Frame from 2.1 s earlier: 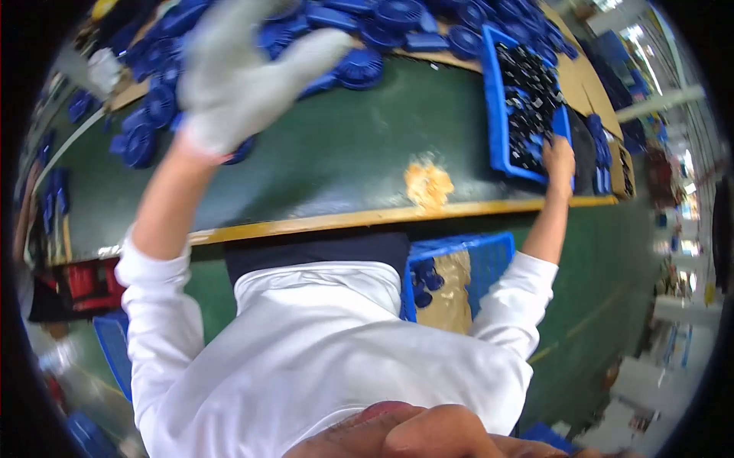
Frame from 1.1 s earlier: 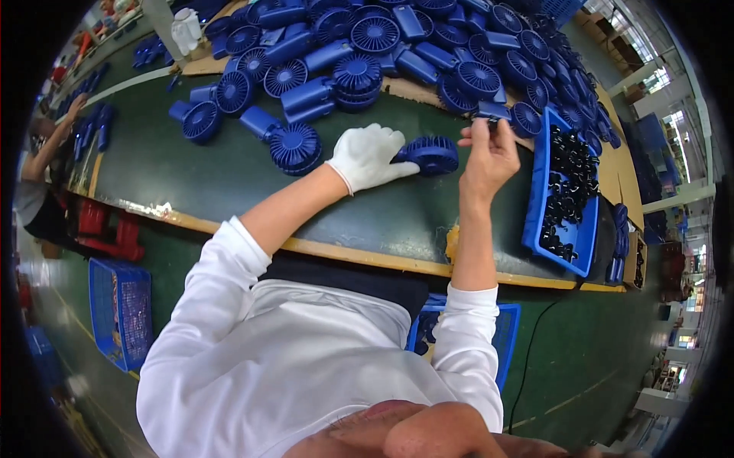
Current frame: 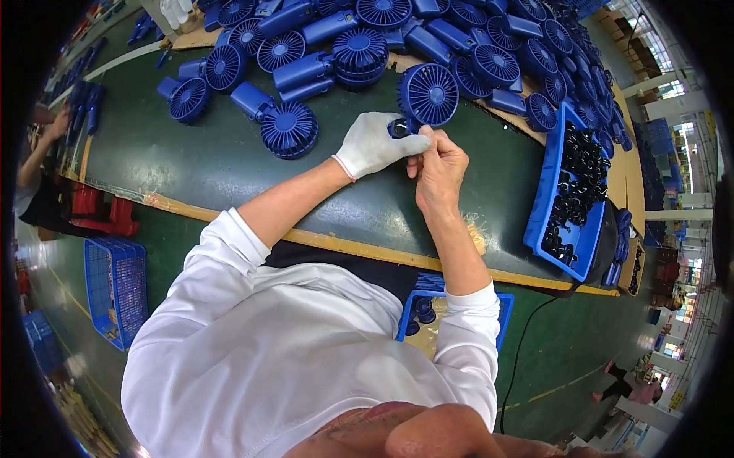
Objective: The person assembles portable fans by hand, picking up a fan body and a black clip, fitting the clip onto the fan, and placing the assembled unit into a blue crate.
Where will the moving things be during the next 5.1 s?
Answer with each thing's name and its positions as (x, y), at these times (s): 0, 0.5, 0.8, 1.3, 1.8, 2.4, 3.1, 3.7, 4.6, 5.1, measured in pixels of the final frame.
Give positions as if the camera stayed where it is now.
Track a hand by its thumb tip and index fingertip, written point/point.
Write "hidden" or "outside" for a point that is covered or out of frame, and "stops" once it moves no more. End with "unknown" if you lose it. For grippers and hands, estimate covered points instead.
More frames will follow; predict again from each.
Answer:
blue handheld fan: (424, 103) (402, 98) (404, 95) (433, 122) (428, 115) (473, 156) stops
blue handheld fan: (278, 120) (278, 120) (278, 120) (278, 120) (278, 120) (278, 120) (378, 140) (358, 79) (388, 124) (423, 140)
small black clip: (400, 128) (385, 127) (396, 124) (430, 133) (451, 150) (473, 169) (473, 169) (473, 169) (473, 169) hidden
small black clip: hidden hidden hidden hidden hidden hidden hidden (423, 126) (391, 138) hidden
left hand: (428, 139)/(406, 145) (402, 142)/(389, 131) (398, 125)/(382, 130) (413, 111)/(422, 152) (399, 109)/(412, 144) (265, 139)/(268, 95) (368, 153)/(343, 131) (364, 94)/(372, 103) (383, 130)/(382, 161) (364, 127)/(357, 121)
right hand: (417, 129)/(408, 140) (398, 132)/(397, 141) (408, 122)/(398, 137) (446, 120)/(422, 151) (412, 129)/(414, 123) (565, 179)/(566, 187) (574, 150)/(591, 143) (422, 140)/(424, 129) (412, 121)/(378, 137) (412, 158)/(428, 152)

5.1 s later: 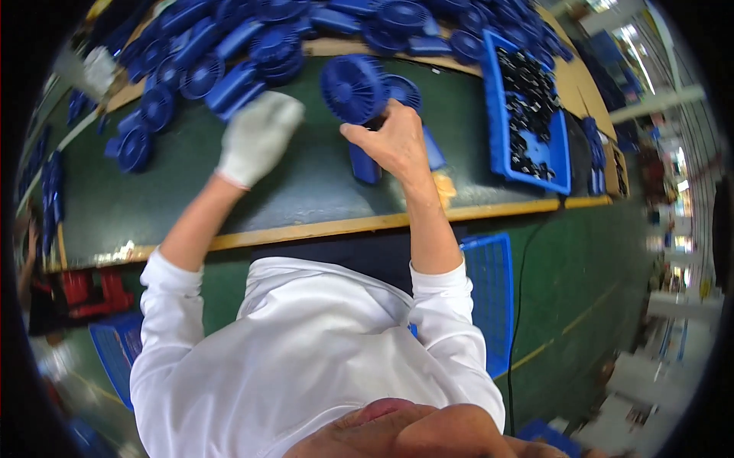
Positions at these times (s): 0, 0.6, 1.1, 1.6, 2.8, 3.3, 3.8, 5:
blue handheld fan: (411, 112) (411, 112) (466, 118) hidden (497, 123) stops
blue handheld fan: (357, 109) (376, 109) (424, 113) (414, 108) (480, 127) stops
blue handheld fan: (260, 63) (267, 49) (323, 130) (328, 131) (327, 185) (328, 164) (303, 105) (342, 119)
small black clip: hidden hidden (427, 122) (426, 119) (475, 134) stops
left hand: (296, 113)/(290, 111) (268, 85)/(242, 55) (309, 152)/(294, 125) (313, 154)/(297, 125) (317, 209)/(304, 165) (303, 176)/(297, 153) (288, 123)/(291, 131) (332, 118)/(347, 155)
right hand: (350, 128)/(367, 120) (375, 131)/(401, 125) (436, 125)/(481, 118) (399, 127)/(428, 118) (523, 127)/(525, 120) (547, 124)/(542, 125) (563, 147)/(562, 153) (375, 120)/(336, 141)

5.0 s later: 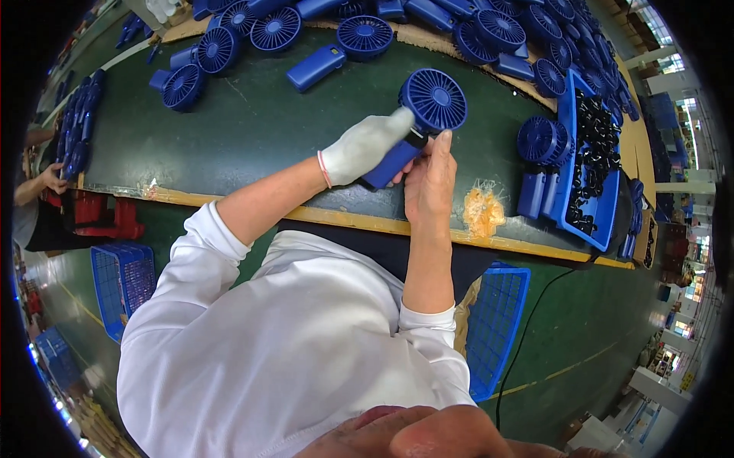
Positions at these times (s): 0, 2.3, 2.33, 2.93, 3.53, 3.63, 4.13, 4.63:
blue handheld fan: (419, 120) (522, 152) stops
blue handheld fan: (344, 48) (377, 108) (376, 107) (380, 73) (423, 103) (429, 111) (439, 140) (486, 166)
small black clip: (417, 139) (519, 158) (519, 158) (519, 158) (519, 158) (519, 158) hidden hidden
small black clip: hidden hidden hidden (483, 158) (395, 134) (395, 138) (428, 151) (463, 167)
left hand: (407, 114)/(410, 156) (359, 125)/(344, 95) (363, 125)/(346, 96) (380, 101)/(385, 103) (408, 146)/(394, 141) (408, 148)/(398, 143) (406, 127)/(418, 171) (426, 199)/(426, 156)
right hand: (450, 130)/(402, 139) (579, 188)/(584, 184) (581, 190)/(585, 185) (479, 167)/(495, 150) (437, 148)/(412, 143) (441, 146)/(408, 135) (409, 143)/(413, 136) (468, 208)/(451, 127)

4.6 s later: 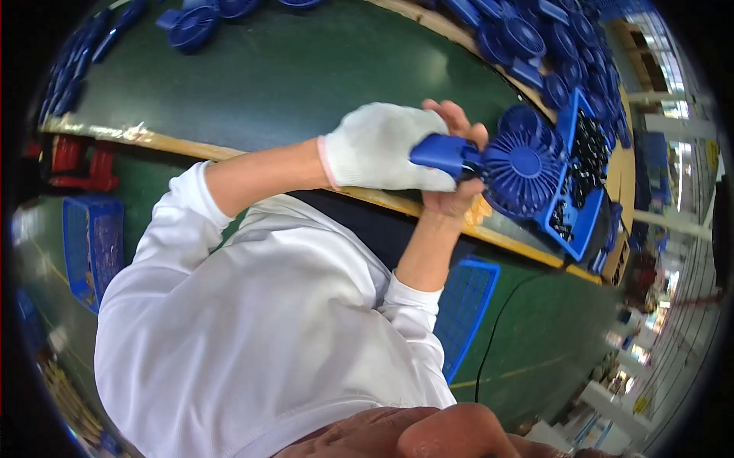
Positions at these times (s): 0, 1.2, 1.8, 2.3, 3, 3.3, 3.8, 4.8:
blue handheld fan: (493, 167) (509, 142) stops
blue handheld fan: (189, 27) (217, 71) (303, 54) (319, 28) (404, 71) (411, 77) (434, 124) (462, 112)
small black clip: (471, 164) (506, 152) (506, 152) (506, 152) (506, 152) (506, 152) (506, 152) hidden
small black clip: hidden hidden (569, 151) (456, 126) (377, 91) (373, 102) hidden hidden
left hand: (433, 186)/(441, 145) (196, 73)/(190, 56) (286, 62)/(274, 40) (313, 36)/(330, 47) (398, 96)/(380, 120) (404, 111)/(383, 128) (402, 102)/(414, 136) (311, 69)/(307, 39)
right hand: (477, 200)/(475, 124) (559, 181)/(561, 186) (578, 165)/(577, 159) (466, 126)/(466, 127) (382, 126)/(388, 116) (411, 130)/(402, 123) (404, 126)/(411, 113) (447, 134)/(461, 143)

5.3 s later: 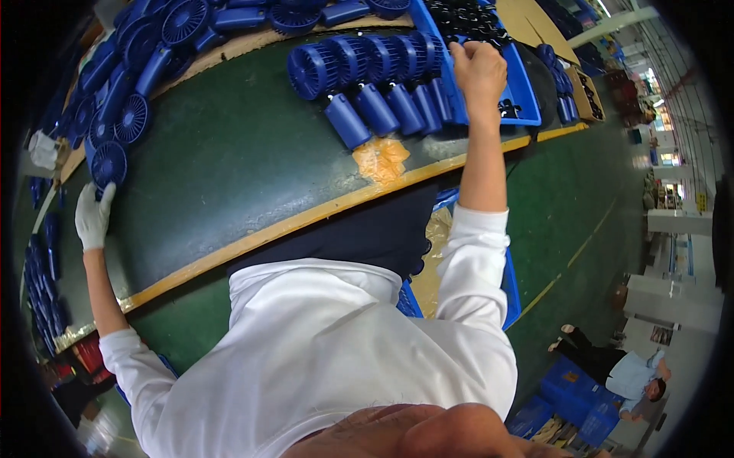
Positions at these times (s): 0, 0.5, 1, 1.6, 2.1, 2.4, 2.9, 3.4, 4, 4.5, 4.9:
blue handheld fan: (108, 169) (177, 183) (173, 180) (225, 131) (247, 129) (258, 142) (309, 105) (303, 113) stops
blue handheld fan: hidden hidden hidden hidden hidden hidden (105, 132) (105, 132) (83, 160) (66, 208) (176, 168)
small black clip: hidden hidden (349, 111) (248, 177) (246, 170) (264, 150) (286, 137) (311, 124) stops
small black clip: hidden hidden hidden hidden hidden hidden hidden hidden hidden (374, 165) (267, 190)
left hand: (109, 186)/(96, 183) (173, 201)/(157, 191) (178, 203)/(167, 203) (242, 174)/(251, 168) (261, 165)/(258, 166) (233, 143)/(279, 162) (154, 131)/(151, 130) (96, 131)/(95, 136) (88, 172)/(71, 180) (65, 197)/(84, 205) (180, 190)/(211, 187)
right hand: (450, 46)/(459, 48) (456, 41)/(459, 33) (342, 123)/(351, 114) (249, 198)/(256, 182) (274, 149)/(256, 161) (270, 132)/(252, 152) (302, 131)/(317, 113) (356, 88)/(376, 87) (476, 66)/(477, 62) (368, 165)/(364, 159) (271, 190)/(275, 186)

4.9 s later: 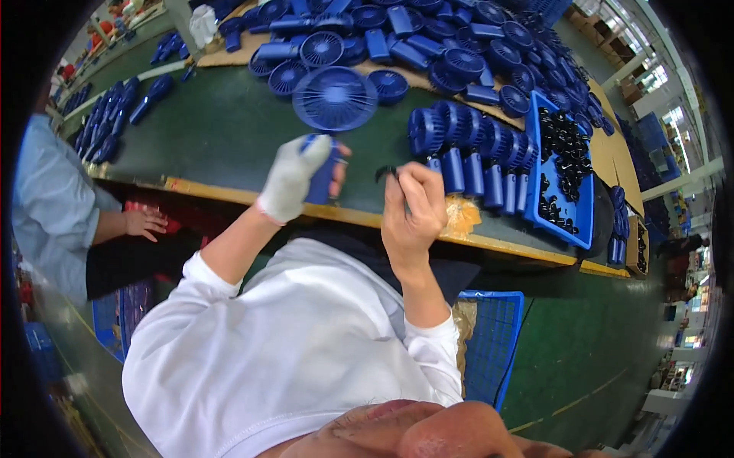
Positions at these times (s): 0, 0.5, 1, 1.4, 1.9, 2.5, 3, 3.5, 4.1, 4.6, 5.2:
blue handheld fan: (471, 149) (471, 149) (471, 149) (471, 149) (471, 149) (471, 149) (466, 132) (499, 232) (446, 322) (489, 309) hidden
blue handheld fan: (451, 144) (451, 144) (451, 144) (451, 144) (451, 144) (451, 144) (443, 127) (463, 219) (437, 313) (481, 314) hidden
blue handheld fan: (428, 142) (428, 142) (428, 142) (428, 142) (428, 142) (428, 142) (416, 130) (434, 224) (424, 321) (472, 310) hidden
blue handheld fan: (331, 117) (380, 126) (373, 127) (382, 151) (419, 199) (381, 153) (386, 131) (382, 141) (421, 158) (472, 232) (435, 329)
small black clip: (387, 174) (359, 140) (344, 142) (364, 162) (386, 201) hidden hidden (356, 141) (375, 154) hidden hidden
left hand: (323, 133)/(339, 151) (348, 118)/(357, 144) (360, 143)/(355, 150) (352, 127)/(372, 167) (370, 171)/(388, 210) (381, 195)/(384, 164) (395, 136)/(400, 137) (364, 157)/(373, 133) (382, 167)/(386, 148) (427, 259)/(443, 241) (384, 212)/(396, 195)
right hand: (388, 177)/(396, 173) (346, 153)/(355, 146) (371, 155)/(373, 156) (385, 149)/(359, 158) (387, 180)/(383, 166) (348, 189)/(377, 160) (410, 157)/(430, 148) (422, 264)/(441, 258) (420, 315)/(426, 322) (411, 285)/(430, 272) (432, 337)/(438, 344)

